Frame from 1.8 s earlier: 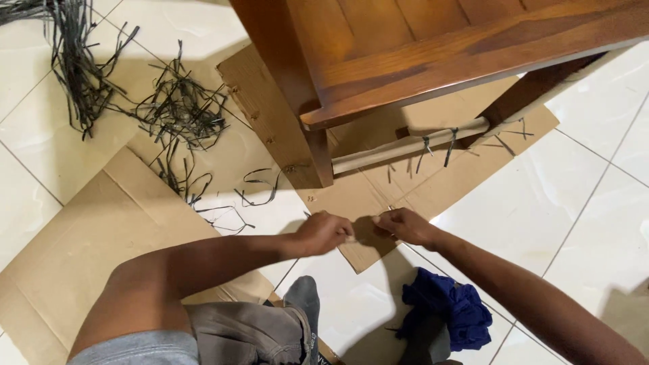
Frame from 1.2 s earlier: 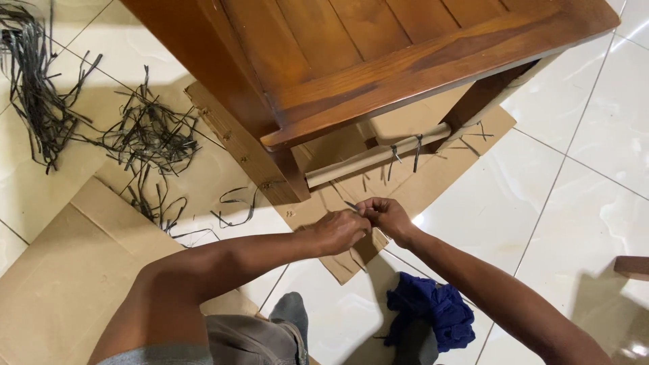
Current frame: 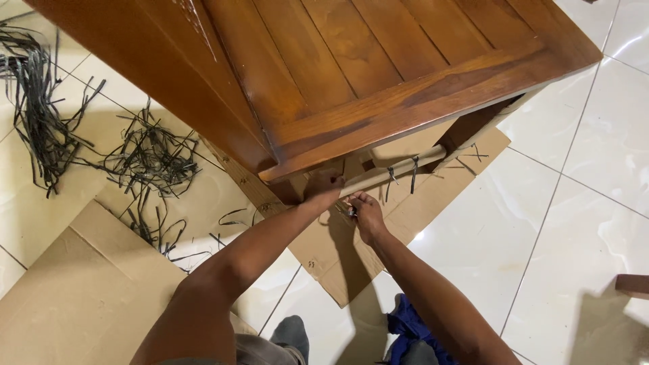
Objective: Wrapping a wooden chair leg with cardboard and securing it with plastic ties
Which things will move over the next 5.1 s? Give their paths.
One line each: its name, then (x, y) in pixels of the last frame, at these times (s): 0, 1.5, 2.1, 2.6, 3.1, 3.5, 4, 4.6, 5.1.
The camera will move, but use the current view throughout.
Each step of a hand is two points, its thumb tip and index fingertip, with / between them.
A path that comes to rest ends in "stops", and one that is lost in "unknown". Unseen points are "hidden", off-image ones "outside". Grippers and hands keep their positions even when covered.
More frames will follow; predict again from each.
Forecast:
small metal blade: (352, 211) hidden hidden hidden hidden (360, 202) (361, 198) (361, 204) (355, 195)
left hand: (342, 177)/(341, 184) (345, 190)/(348, 187) (347, 186)/(347, 187) (346, 189)/(346, 186) (342, 190)/(338, 192) (338, 175)/(334, 174) (333, 164)/(338, 160) (334, 162)/(337, 160) (335, 159)/(343, 158)
right hand: (350, 198)/(349, 197) (356, 193)/(356, 185) (353, 195)/(353, 190) (353, 194)/(352, 191) (356, 197)/(356, 191) (362, 205)/(357, 199) (362, 205)/(352, 196) (354, 203)/(350, 197) (351, 196)/(351, 199)

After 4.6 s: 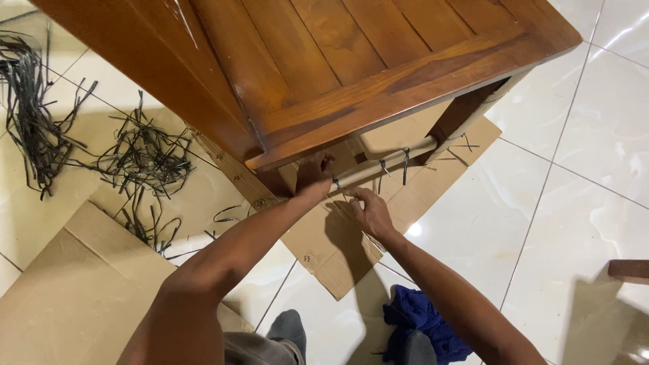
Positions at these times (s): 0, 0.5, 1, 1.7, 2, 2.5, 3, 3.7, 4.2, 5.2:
black plastic tie: (337, 184) (329, 185) (330, 182) (334, 174) (329, 177) (325, 179) (319, 176) (320, 177) (318, 179) (330, 188)
small metal blade: (358, 203) (352, 194) hidden hidden hidden hidden hidden hidden hidden (342, 209)
left hand: (331, 160)/(335, 159) (332, 158)/(340, 157) (331, 170)/(338, 166) (342, 177)/(343, 182) (336, 184)/(339, 184) (336, 185)/(336, 182) (336, 184)/(337, 181) (334, 183)/(336, 181) (334, 182)/(334, 180) (331, 175)/(331, 170)
right hand: (351, 201)/(348, 195) (348, 195)/(348, 198) (345, 186)/(344, 186) (341, 183)/(339, 188) (344, 184)/(342, 190) (344, 185)/(353, 185) (344, 185)/(342, 184) (341, 187)/(341, 184) (340, 190)/(342, 186) (345, 206)/(344, 208)

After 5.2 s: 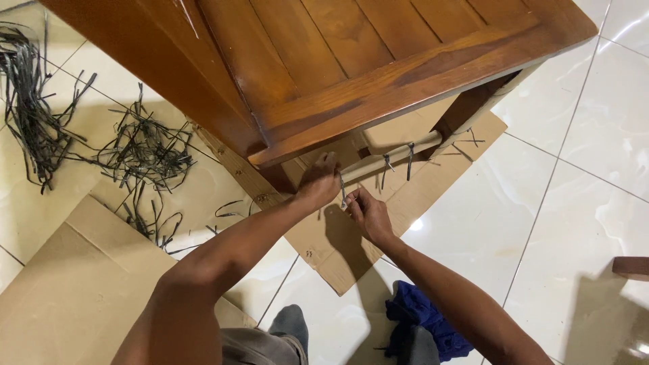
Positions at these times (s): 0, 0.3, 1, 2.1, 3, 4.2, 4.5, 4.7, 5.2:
wooden chair: (341, 75) (341, 75) (341, 75) (351, 56) (337, 63) (349, 90) stops
flat cardboard mat: (338, 216) (338, 216) (338, 216) (342, 210) (359, 199) (335, 164) stops
black plastic tie: (342, 185) (342, 186) (356, 215) stops
small metal blade: (346, 205) (350, 203) (362, 195) hidden hidden (372, 235) (362, 243) (363, 246) (368, 245)
left hand: (335, 171)/(336, 166) (337, 174)/(335, 169) (337, 184)/(333, 175) (299, 175)/(285, 194) (321, 179)/(325, 166) (279, 251)/(270, 228) (272, 261)/(259, 237) (257, 265)/(228, 252) (243, 240)/(210, 237)
right hand: (349, 202)/(348, 204) (349, 207)/(350, 209) (364, 203)/(362, 200) (446, 55)/(455, 52) (462, 50)/(456, 55) (366, 244)/(362, 237) (352, 252)/(353, 247) (355, 255)/(356, 247) (361, 258)/(362, 249)

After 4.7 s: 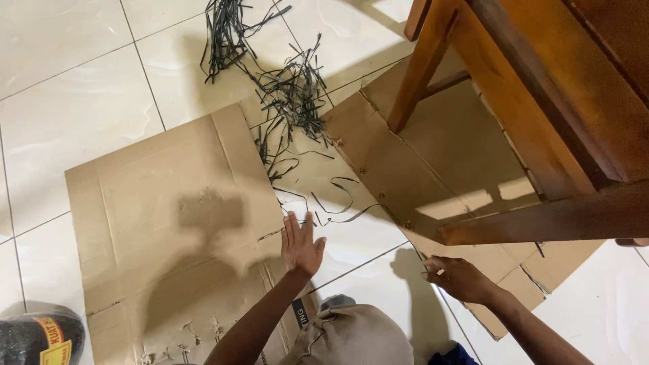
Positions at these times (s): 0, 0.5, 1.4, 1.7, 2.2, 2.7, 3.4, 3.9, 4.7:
left hand: (325, 235)/(310, 212) (326, 208)/(300, 191) (421, 252)/(415, 253) (474, 325)/(472, 321) outside outside outside outside outside
right hand: (425, 275)/(426, 268) (428, 281)/(429, 273) (501, 343)/(500, 335) outside outside outside outside outside outside

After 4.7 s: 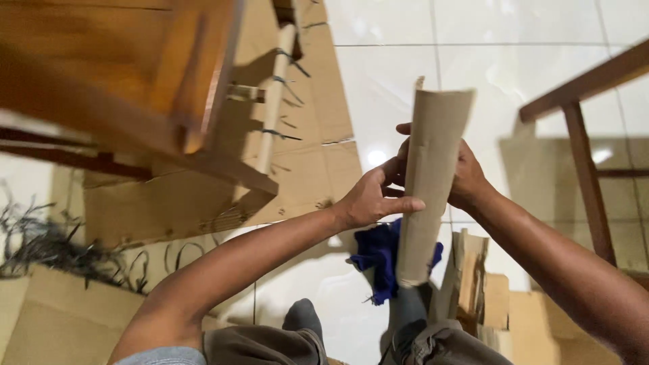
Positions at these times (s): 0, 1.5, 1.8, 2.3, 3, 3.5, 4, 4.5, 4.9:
black plastic tie: (124, 279) (124, 279) (124, 279) (124, 279) (124, 279) (124, 279) (124, 279) (124, 279) (138, 268)
curved cardboard sleeve: (431, 182) (208, 189) (208, 188) (210, 188) (207, 191) (205, 196) (200, 197) stops
left hand: (420, 205)/(418, 171) (244, 186)/(214, 164) (241, 186)/(216, 165) (248, 186)/(214, 170) (246, 190)/(221, 182) (256, 194)/(236, 195) (246, 217)/(236, 220) (182, 251)/(180, 242) (185, 257)/(196, 248)
right hand: (436, 149)/(409, 131) (246, 184)/(241, 159) (248, 184)/(239, 160) (254, 186)/(247, 156) (256, 179)/(248, 159) (262, 184)/(254, 164) (282, 194)/(287, 201) (299, 242)/(310, 246) (299, 241)/(311, 245)

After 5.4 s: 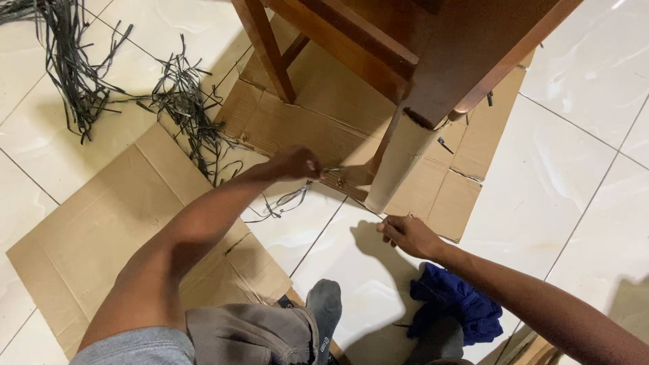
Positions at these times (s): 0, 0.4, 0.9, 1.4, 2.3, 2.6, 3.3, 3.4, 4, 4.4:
black plastic tie: (316, 174) (364, 212) (398, 214) (418, 219) (361, 186) (357, 195) hidden hidden hidden hidden
curved cardboard sleeve: (401, 162) (401, 162) (401, 162) (401, 162) (407, 157) (414, 149) (412, 148) (419, 147) (411, 154) (414, 154)
small metal blade: (383, 220) (385, 220) (388, 220) (404, 221) hidden hidden hidden hidden hidden hidden
left hand: (319, 181)/(320, 179) (371, 212)/(375, 204) (373, 219)/(375, 210) (384, 223)/(386, 224) (392, 175)/(369, 158) (408, 160)/(386, 121) (401, 159)/(386, 136) (399, 160)/(387, 137) (370, 123)/(377, 108) (379, 119)/(386, 111)
right hand: (382, 225)/(384, 236) (389, 205)/(388, 184) (391, 214)/(390, 213) (400, 224)/(396, 211) (389, 185)/(406, 153) (399, 159)/(407, 136) (425, 152)/(431, 125) (396, 155)/(411, 119) (389, 150)/(403, 135) (393, 149)/(403, 127)

